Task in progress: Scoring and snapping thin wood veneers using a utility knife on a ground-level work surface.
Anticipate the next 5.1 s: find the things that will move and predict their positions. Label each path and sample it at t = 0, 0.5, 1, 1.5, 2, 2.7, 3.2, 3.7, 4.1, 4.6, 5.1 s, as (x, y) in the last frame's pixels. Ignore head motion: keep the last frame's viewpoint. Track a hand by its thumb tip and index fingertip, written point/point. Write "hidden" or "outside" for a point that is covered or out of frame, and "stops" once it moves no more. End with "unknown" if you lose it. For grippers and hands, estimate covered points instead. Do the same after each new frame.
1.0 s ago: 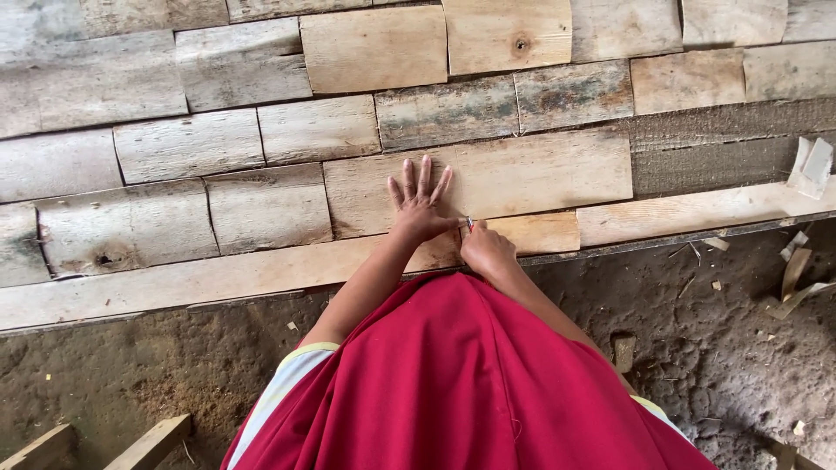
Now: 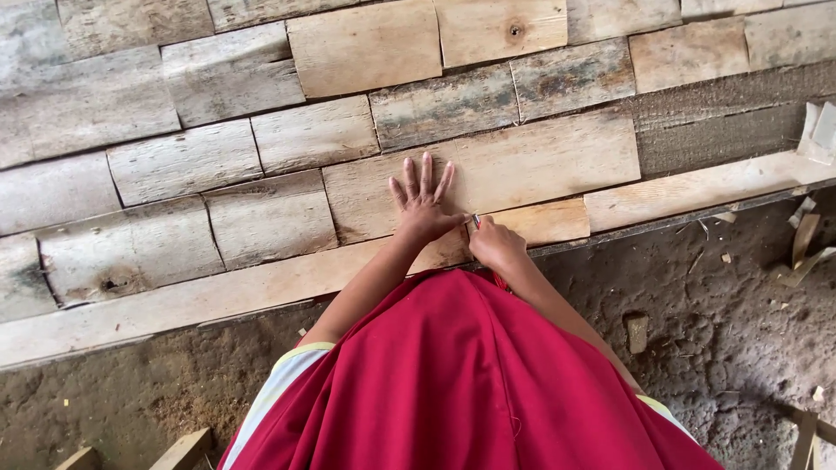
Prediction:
red utility knife: (477, 226) (480, 209) (573, 148) (634, 133) (686, 118) (642, 141) (482, 198) (485, 210) (489, 212) (485, 213) (493, 195)
pale wood veneer piece: (549, 161) (549, 161) (543, 150) (547, 156) (592, 140) (545, 162) (566, 154) stops
left hand: (464, 220)/(448, 164) (457, 216)/(444, 160) (458, 177)/(441, 154) (448, 178)/(439, 162) (449, 172)/(440, 157) (444, 174)/(437, 158) (449, 202)/(455, 154) (471, 209)/(469, 147) stops
right hand: (480, 233)/(485, 233) (481, 216)/(486, 216) (571, 159)/(576, 150) (625, 146)/(632, 138) (660, 126)/(661, 102) (632, 142)/(640, 141) (476, 206)/(478, 206) (481, 219)/(491, 221) (490, 223)/(497, 222) (492, 223)/(490, 222) (489, 205)/(499, 202)

